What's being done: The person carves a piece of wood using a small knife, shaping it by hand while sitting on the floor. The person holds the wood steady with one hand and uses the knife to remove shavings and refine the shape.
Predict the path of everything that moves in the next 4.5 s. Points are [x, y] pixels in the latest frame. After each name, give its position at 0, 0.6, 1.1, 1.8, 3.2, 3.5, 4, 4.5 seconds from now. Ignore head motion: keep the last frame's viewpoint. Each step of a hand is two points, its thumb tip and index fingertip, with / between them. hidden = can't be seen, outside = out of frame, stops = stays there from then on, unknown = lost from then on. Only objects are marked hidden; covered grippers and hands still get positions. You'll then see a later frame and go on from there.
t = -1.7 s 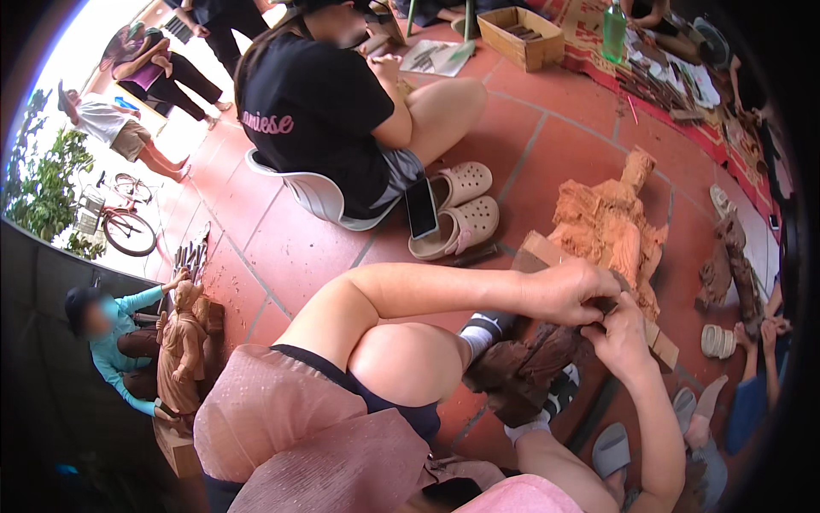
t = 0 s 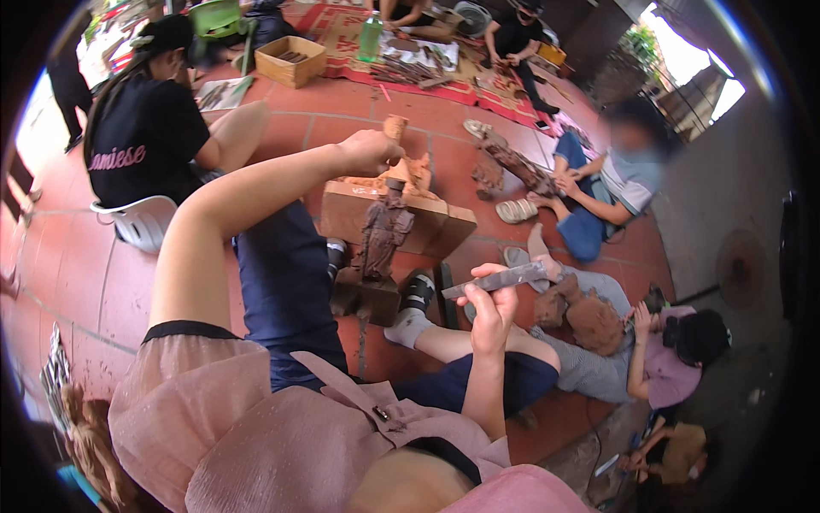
flat metal carving knife: [495, 280] [428, 292] [387, 299] [416, 241] [418, 235] [428, 242] [400, 264] [405, 264]
left hand: [384, 169]/[389, 165] [368, 267]/[370, 265] [395, 288]/[394, 302] [377, 286]/[351, 260] [376, 288]/[348, 259] [376, 274]/[349, 262] [354, 285]/[340, 268] [406, 314]/[384, 271]
right hand: [467, 281]/[474, 267] [391, 258]/[399, 255] [383, 279]/[387, 265] [400, 243]/[400, 238] [407, 240]/[406, 235] [421, 241]/[420, 236] [394, 266]/[392, 259] [394, 267]/[391, 262]

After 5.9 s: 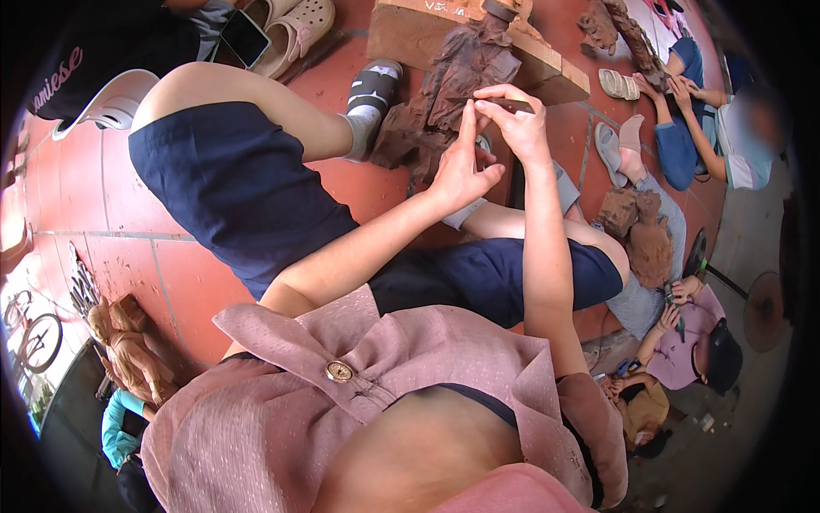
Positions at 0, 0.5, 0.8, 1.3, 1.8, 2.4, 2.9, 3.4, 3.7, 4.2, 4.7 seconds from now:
flat metal carving knife: [493, 103] [465, 115] [476, 116] [468, 113] [494, 96] [511, 99] [512, 99] [460, 92] [455, 87] [450, 74] [439, 76]
left hand: [495, 177]/[460, 105] [491, 202]/[469, 144] [471, 188]/[440, 139] [466, 188]/[441, 137] [465, 189]/[445, 140] [465, 188]/[448, 138] [461, 182]/[448, 134] [475, 190]/[480, 149] [468, 176]/[470, 151] [472, 181]/[474, 157] [472, 181]/[474, 159]
right hand: [475, 109]/[472, 101] [466, 119]/[463, 111] [468, 121]/[463, 113] [463, 117]/[456, 110] [473, 105]/[468, 98] [487, 107]/[482, 97] [496, 101]/[493, 92] [451, 98]/[444, 92] [451, 92]/[444, 84] [445, 85]/[441, 76] [434, 84]/[431, 76]

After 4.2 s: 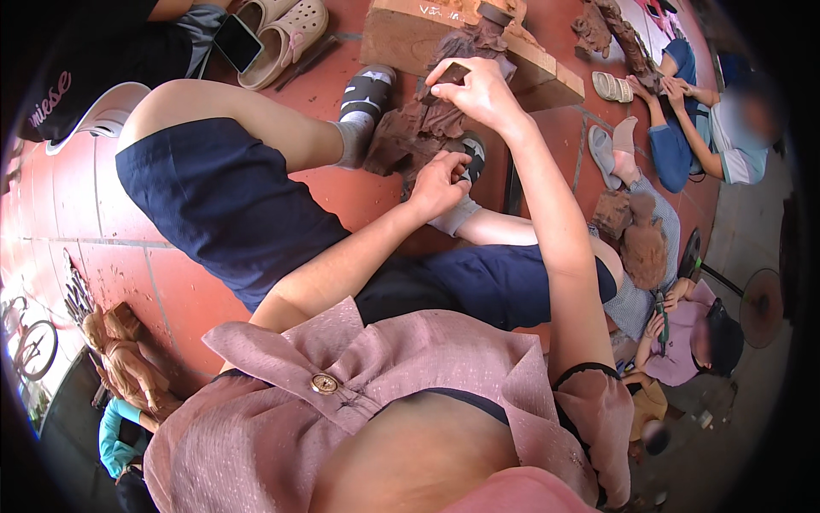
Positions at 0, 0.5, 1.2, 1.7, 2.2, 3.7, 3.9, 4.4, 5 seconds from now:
flat metal carving knife: [443, 78] [431, 81] [429, 84] [428, 77] [556, 101] [456, 194] [438, 191] [402, 170] [398, 168]
left hand: [466, 186]/[467, 162] [466, 187]/[468, 164] [466, 186]/[467, 162] [466, 186]/[467, 162] [466, 185]/[467, 159] [451, 202]/[455, 206] [432, 181]/[434, 196] [398, 155]/[402, 157] [397, 143]/[404, 145]
right hand: [438, 90]/[434, 81] [427, 89]/[423, 81] [424, 95]/[422, 86] [420, 89]/[418, 81] [536, 90]/[536, 83] [463, 168]/[473, 167] [444, 170]/[456, 167] [414, 199]/[410, 172] [405, 183]/[407, 158]

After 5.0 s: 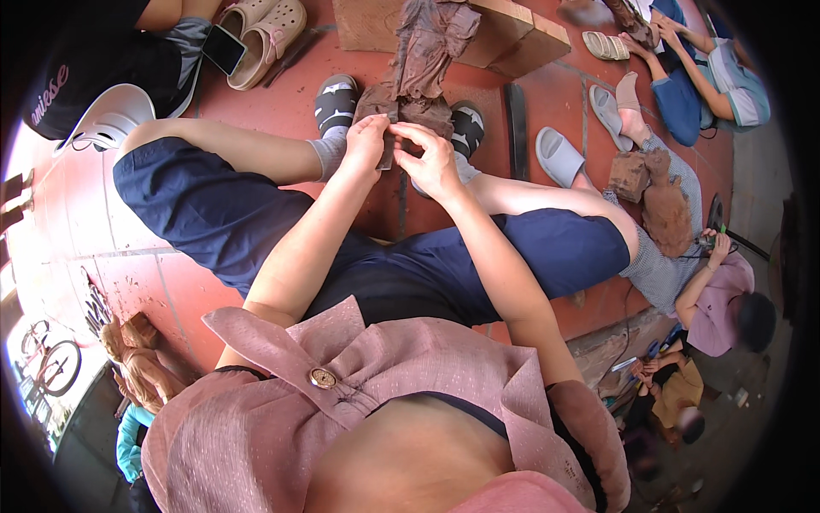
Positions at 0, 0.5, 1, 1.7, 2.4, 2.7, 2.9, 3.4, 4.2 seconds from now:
flat metal carving knife: [387, 141] [388, 143] [387, 145] [394, 158] hidden hidden hidden hidden hidden
left hand: [384, 117]/[392, 119] [391, 116]/[397, 118] [392, 114]/[399, 116] [410, 138]/[408, 120] [428, 106]/[433, 86] [426, 118]/[429, 99] [426, 115]/[431, 97] [426, 112]/[430, 93] [432, 95]/[440, 76]
right hand: [395, 154]/[394, 128] [399, 150]/[399, 128] [396, 150]/[398, 128] [413, 134]/[410, 122] [424, 82]/[438, 67] [422, 88]/[435, 72] [422, 87]/[434, 71] [424, 85]/[437, 67] [427, 68]/[439, 53]

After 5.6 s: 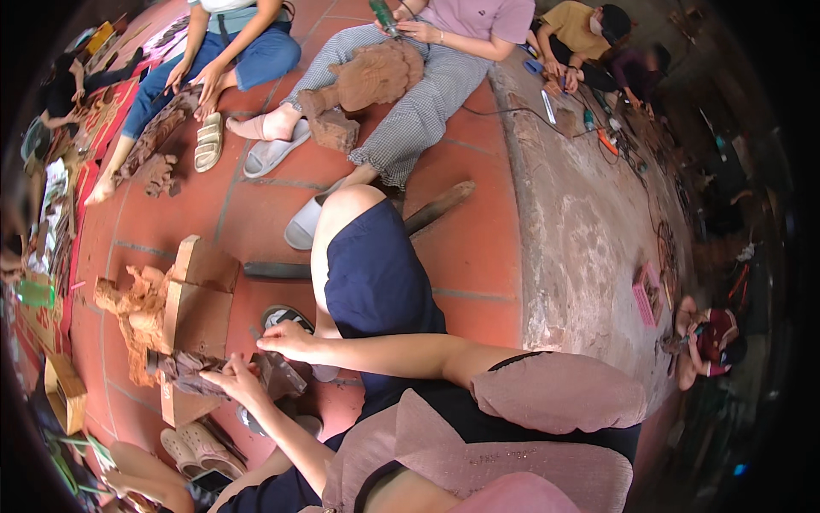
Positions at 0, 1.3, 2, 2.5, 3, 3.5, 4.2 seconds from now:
flat metal carving knife: [284, 371] [278, 349] [250, 358] [250, 350] [215, 365] [239, 360] [234, 364]
left hand: [231, 355]/[200, 374] [237, 359]/[202, 366] [241, 356]/[200, 362] [247, 360]/[253, 352] [236, 364]/[236, 358] [232, 352]/[239, 347] [228, 356]/[237, 354]
right hand: [259, 343]/[264, 351] [268, 329]/[272, 339] [234, 343]/[241, 352] [232, 333]/[239, 339] [240, 344]/[241, 343] [286, 361]/[281, 360] [289, 353]/[290, 358]

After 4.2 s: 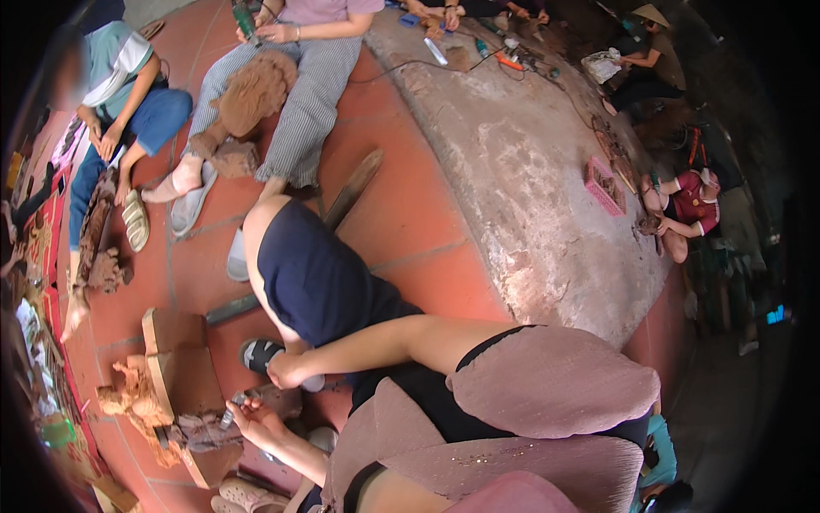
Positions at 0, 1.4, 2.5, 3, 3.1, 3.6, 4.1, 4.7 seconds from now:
flat metal carving knife: [233, 410] [253, 388] [247, 370] [248, 360] [249, 362] [251, 393] [224, 375] [253, 385]
left hand: [225, 405]/[232, 401] [256, 383]/[254, 374] [237, 393]/[215, 408] [259, 375]/[260, 368] [265, 375]/[265, 370] [245, 394]/[250, 394] [236, 394]/[211, 421] [250, 404]/[271, 394]
right hand: [281, 381]/[285, 385] [231, 375]/[241, 387] [233, 364]/[235, 369] [236, 355]/[235, 354] [237, 354]/[231, 349] [247, 387]/[235, 395] [227, 387]/[229, 381] [248, 386]/[237, 390]

